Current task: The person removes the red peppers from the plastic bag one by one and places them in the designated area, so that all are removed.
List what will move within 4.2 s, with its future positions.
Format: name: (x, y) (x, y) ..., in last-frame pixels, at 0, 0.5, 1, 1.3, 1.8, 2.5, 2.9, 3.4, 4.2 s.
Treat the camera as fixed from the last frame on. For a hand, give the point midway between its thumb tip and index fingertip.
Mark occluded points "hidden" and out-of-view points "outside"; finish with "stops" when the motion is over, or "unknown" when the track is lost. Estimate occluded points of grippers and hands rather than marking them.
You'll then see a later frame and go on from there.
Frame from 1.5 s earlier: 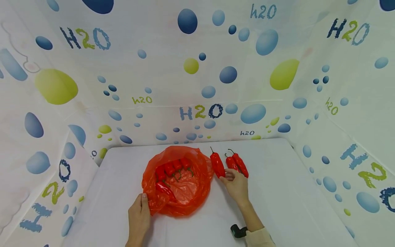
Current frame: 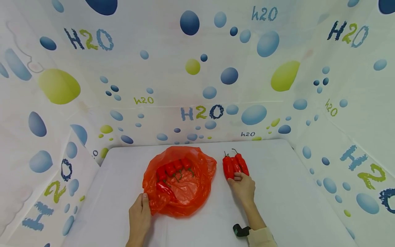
right hand: (227, 176) (230, 176) (231, 176) (232, 177) (234, 175) (227, 169) (215, 170) (201, 173) (184, 185)

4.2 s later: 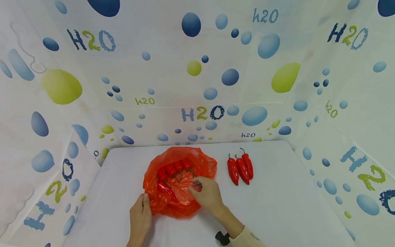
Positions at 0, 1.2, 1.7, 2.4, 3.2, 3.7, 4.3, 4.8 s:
right hand: (185, 186) (173, 196) (170, 198) (170, 199) (173, 200) (171, 196) (171, 195) (171, 192)

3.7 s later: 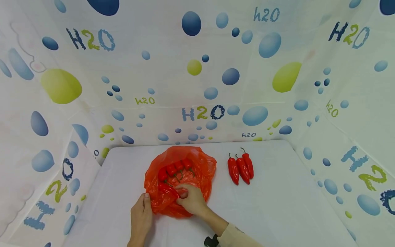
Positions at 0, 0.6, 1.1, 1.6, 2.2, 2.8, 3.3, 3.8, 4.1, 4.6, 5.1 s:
red pepper: (169, 191) (169, 191) (168, 190) (168, 190) (169, 188) (173, 185) (175, 183) (178, 183) (182, 180) (191, 177) (200, 171)
right hand: (171, 195) (172, 194) (172, 192) (171, 196) (174, 193) (177, 190) (180, 189) (183, 188) (186, 186) (193, 181) (202, 177)

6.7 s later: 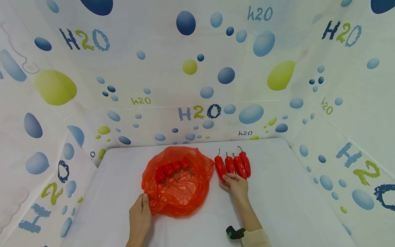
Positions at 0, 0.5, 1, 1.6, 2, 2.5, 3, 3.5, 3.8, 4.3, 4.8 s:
red pepper: (221, 168) (226, 170) stops
right hand: (220, 174) (223, 176) (228, 176) (229, 176) (230, 175) (233, 172) (225, 166) (212, 163) (203, 164) (191, 170) (184, 172)

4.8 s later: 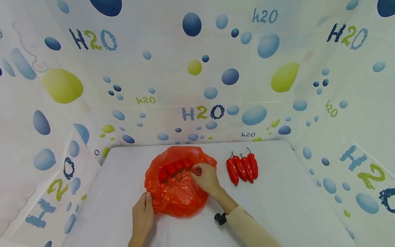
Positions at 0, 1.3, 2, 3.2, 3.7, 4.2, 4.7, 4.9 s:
red pepper: (187, 162) (187, 162) (187, 162) (187, 164) (188, 164) (193, 164) (199, 164) (203, 164)
right hand: (187, 171) (184, 166) (185, 165) (185, 168) (187, 169) (192, 170) (199, 171) (202, 172)

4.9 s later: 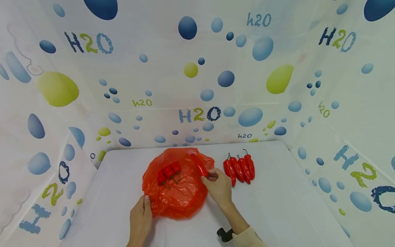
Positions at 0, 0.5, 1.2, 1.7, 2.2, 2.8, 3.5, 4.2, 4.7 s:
red pepper: (200, 166) (208, 169) (224, 172) (232, 175) (240, 177) (249, 182) (256, 188) stops
right hand: (200, 174) (207, 177) (223, 181) (231, 185) (239, 187) (248, 192) (255, 197) (255, 198) (258, 196)

